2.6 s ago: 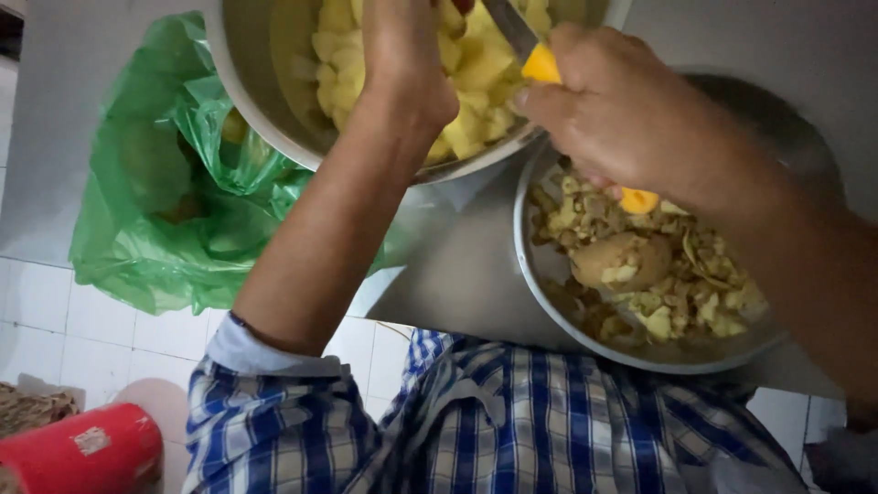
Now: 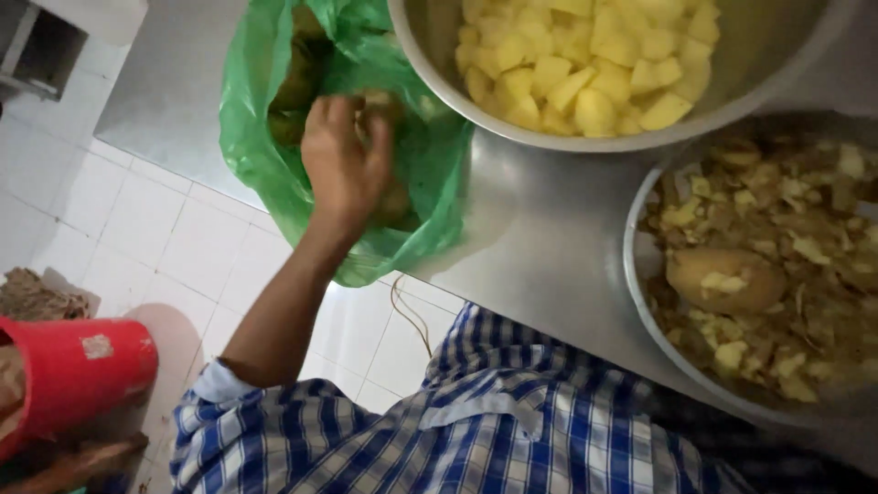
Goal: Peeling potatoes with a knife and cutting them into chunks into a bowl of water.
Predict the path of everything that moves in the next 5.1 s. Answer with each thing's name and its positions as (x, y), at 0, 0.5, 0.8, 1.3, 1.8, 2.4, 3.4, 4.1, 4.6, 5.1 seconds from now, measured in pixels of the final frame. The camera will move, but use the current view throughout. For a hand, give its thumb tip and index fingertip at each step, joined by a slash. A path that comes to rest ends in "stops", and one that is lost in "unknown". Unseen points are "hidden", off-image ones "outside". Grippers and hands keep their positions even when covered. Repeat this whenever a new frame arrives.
oval yellowish potato: (391, 203) (414, 202) (498, 213) (759, 247) (677, 167) (628, 154) (827, 223) outside outside outside
shallow metal bowl of potato peels: (782, 268) (782, 268) (782, 268) (782, 268) (806, 244) (753, 239) (772, 265) stops
left hand: (376, 121)/(365, 107) (408, 190)/(406, 179) (380, 202)/(384, 184) (730, 184)/(754, 186) (679, 162)/(682, 143) (624, 137)/(630, 121) (796, 155)/(841, 171) (843, 209)/(873, 213) (854, 216)/outside (868, 239)/outside

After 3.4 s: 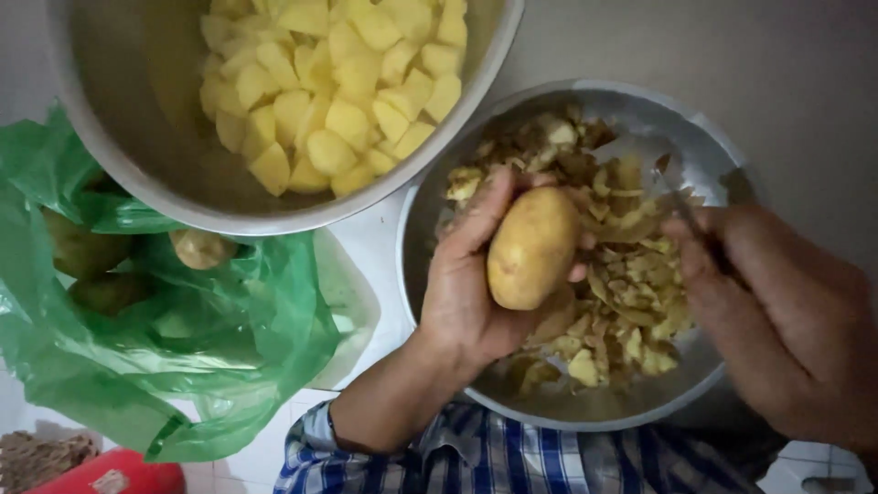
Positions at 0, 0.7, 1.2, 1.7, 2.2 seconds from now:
knife with yellow handle: (697, 231) (653, 315) (645, 324) (671, 322) (660, 337)
oval yellowish potato: (532, 248) (572, 266) (571, 270) (590, 288) (601, 287)
left hand: (501, 180)/(547, 180) (551, 223)/(573, 222) (543, 240)/(556, 227) (559, 260)/(573, 243) (564, 268)/(570, 244)
right hand: (705, 287)/(678, 242) (639, 344)/(636, 265) (625, 350)/(623, 276) (665, 356)/(652, 262) (645, 368)/(633, 288)

